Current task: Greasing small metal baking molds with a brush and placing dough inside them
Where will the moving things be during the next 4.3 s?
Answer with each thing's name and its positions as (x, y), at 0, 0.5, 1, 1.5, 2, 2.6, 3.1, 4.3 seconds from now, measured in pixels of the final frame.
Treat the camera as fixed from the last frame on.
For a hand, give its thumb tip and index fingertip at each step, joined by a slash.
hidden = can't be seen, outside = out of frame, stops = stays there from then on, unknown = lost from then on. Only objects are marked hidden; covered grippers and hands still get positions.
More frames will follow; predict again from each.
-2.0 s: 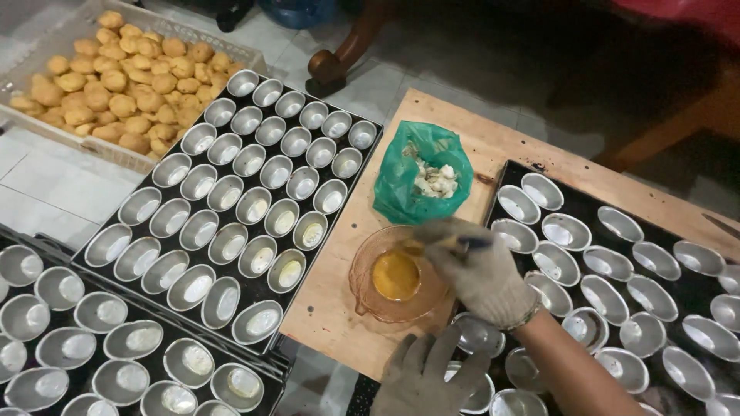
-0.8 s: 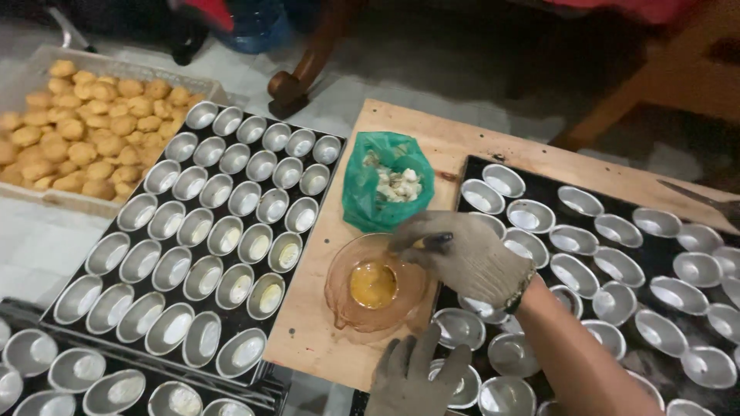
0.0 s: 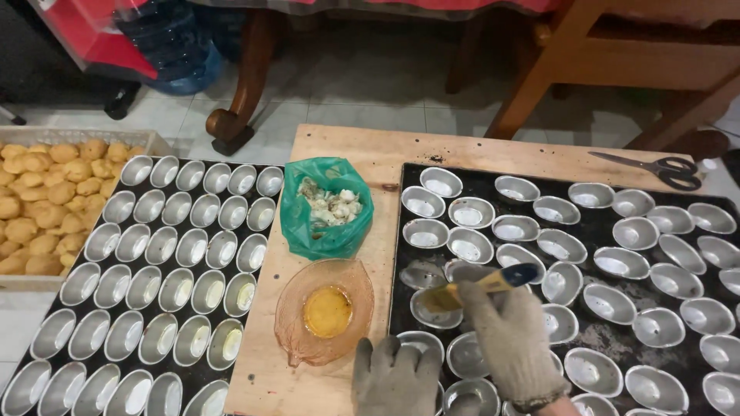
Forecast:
wooden pastry brush with blue tip: (480, 287) (432, 335) (572, 267) (541, 285) (616, 288) (562, 286) (502, 306) (556, 328)
oval metal baking mold: (436, 307) (415, 324) (418, 314) stops
oval metal baking mold: (507, 299) (507, 299) (507, 299) (503, 313) (550, 312) (473, 307) stops
left hand: (430, 359)/(428, 347) (435, 362)/(422, 327) (454, 382)/(432, 325) (472, 363)/(441, 310) (531, 337)/(475, 288) (510, 389)/(494, 321) (493, 369)/(486, 320) (551, 383)/(534, 323)
right hand: (466, 284)/(461, 294) (419, 324)/(412, 308) (533, 269)/(526, 269) (521, 286)/(511, 286) (595, 283)/(596, 301) (542, 285)/(533, 298) (482, 312)/(465, 307) (539, 316)/(541, 315)

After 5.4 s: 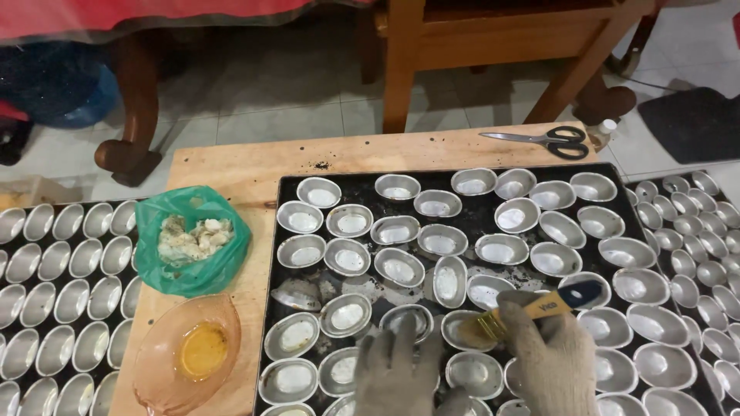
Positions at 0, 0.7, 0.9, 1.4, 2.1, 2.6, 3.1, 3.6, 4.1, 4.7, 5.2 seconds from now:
wooden pastry brush with blue tip: (532, 311) (447, 318) (447, 320) (479, 304) (571, 310) (434, 319) (449, 309) (458, 308) (454, 307) (443, 306) (444, 305)
left hand: (471, 388)/(432, 329) (414, 365)/(415, 332) (413, 354)/(413, 332) (444, 397)/(417, 331) (445, 399)/(416, 332) (428, 398)/(412, 333) (441, 397)/(411, 336) outside/(417, 339) (429, 396)/(414, 337) outside/(417, 343) outside/(416, 339)
right hand: (496, 306)/(484, 299) (413, 319)/(417, 313) (413, 316)/(415, 309) (479, 335)/(466, 287) (560, 339)/(557, 295) (410, 312)/(420, 317) (424, 310)/(424, 322) (451, 334)/(440, 301) (434, 307)/(435, 309) (423, 304)/(429, 325) (432, 301)/(431, 322)

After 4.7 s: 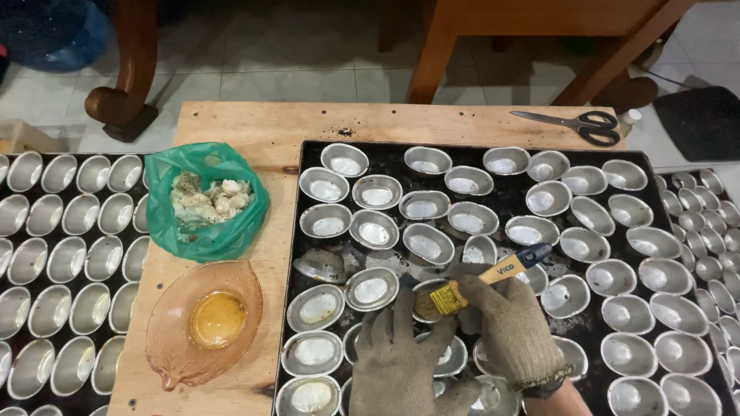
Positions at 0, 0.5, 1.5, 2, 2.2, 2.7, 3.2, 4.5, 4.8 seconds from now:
wooden pastry brush with blue tip: (483, 281) (483, 280) (486, 279) (496, 280) (509, 277) (640, 108) (502, 80) (526, 343) (525, 298)
oval metal baking mold: (431, 300) (431, 301) (435, 298) (438, 297) (438, 297) (445, 305) (439, 306) (445, 295) (445, 295)
left hand: (473, 392)/(454, 316) (478, 396)/(454, 313) (477, 386)/(456, 308) (479, 384)/(459, 304) (478, 386)/(462, 303) (445, 316)/(453, 309) (442, 311)/(409, 290) (534, 396)/(515, 334) (539, 395)/(522, 333)
right hand: (461, 278)/(467, 300) (470, 276)/(468, 296) (465, 290)/(477, 312) (474, 283)/(476, 308) (494, 274)/(482, 286) (624, 128)/(606, 110) (495, 88)/(494, 104) (505, 322)/(497, 302) (515, 312)/(509, 325)

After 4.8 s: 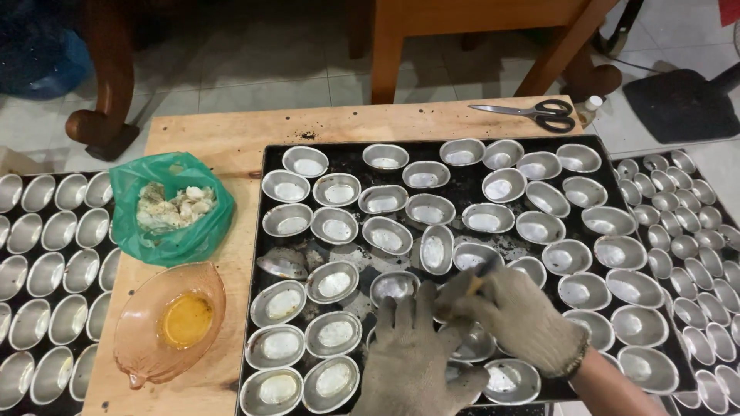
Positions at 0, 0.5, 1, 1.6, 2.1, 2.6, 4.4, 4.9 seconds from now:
wooden pastry brush with blue tip: (472, 287) (515, 271) (484, 282) (494, 280) (577, 262) (623, 263) (444, 103) (430, 61)
left hand: (482, 378)/(468, 320) (478, 386)/(464, 308) (479, 382)/(463, 308) (480, 381)/(462, 310) (477, 380)/(465, 308) (481, 369)/(462, 304) unknown
right hand: (462, 300)/(458, 313) (494, 270)/(493, 279) (463, 282)/(476, 307) (469, 278)/(483, 305) (553, 278)/(541, 260) (595, 282)/(589, 261) (435, 92)/(434, 97) (416, 46)/(409, 60)

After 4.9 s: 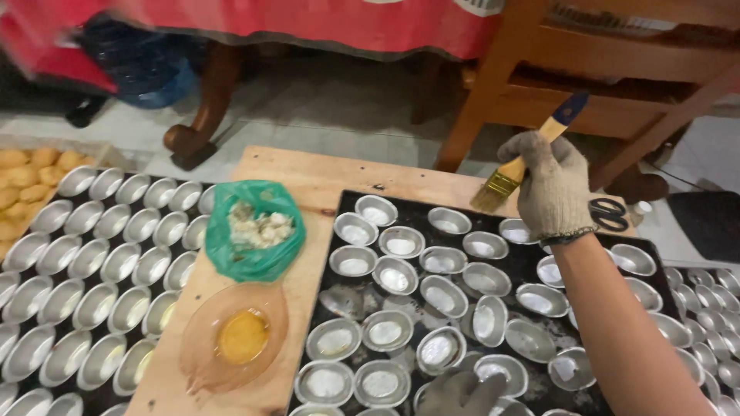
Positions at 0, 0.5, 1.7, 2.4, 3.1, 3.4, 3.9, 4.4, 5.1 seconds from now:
wooden pastry brush with blue tip: (530, 153) (279, 288) (264, 288) (272, 291) (539, 312) outside outside (640, 364) outside
oval metal baking mold: (573, 369) (573, 369) (573, 369) (573, 369) (573, 369) (573, 369) (573, 369) (571, 373) (552, 393)
right hand: (519, 138)/(509, 148) (256, 312)/(262, 290) (250, 280)/(256, 296) (255, 288)/(256, 288) (512, 335)/(537, 296) outside/(714, 403) (656, 407)/(636, 391) (624, 363)/(611, 365) (569, 415)/(563, 410)

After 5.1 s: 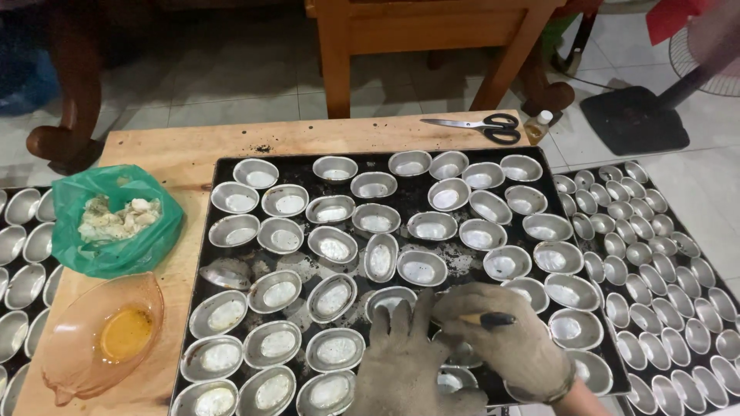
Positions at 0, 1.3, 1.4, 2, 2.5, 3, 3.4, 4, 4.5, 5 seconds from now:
wooden pastry brush with blue tip: (474, 319) (537, 284) (615, 254) (599, 280) (628, 269) (638, 261) (611, 282) (620, 299) (684, 316) (653, 346)
oval metal baking mold: (575, 328) (575, 328) (575, 328) (581, 287) (599, 282) (589, 281) (582, 280) (582, 285) (591, 278) (591, 278)
left hand: (476, 401)/(457, 336) (550, 384)/(526, 311) (548, 382)/(527, 307) (610, 355)/(579, 302) (612, 371)/(583, 311) (589, 359)/(556, 299) (601, 362)/(587, 301) (628, 373)/(588, 308) (594, 379)/(555, 329) (559, 387)/(525, 337)
right hand: (443, 321)/(439, 318) (524, 288)/(516, 304) (583, 259)/(565, 271) (590, 273)/(572, 279) (605, 276)/(588, 283) (614, 251)/(598, 259) (589, 272)/(574, 275) (589, 283)/(579, 279) (662, 308)/(642, 301) (623, 347)/(625, 325)

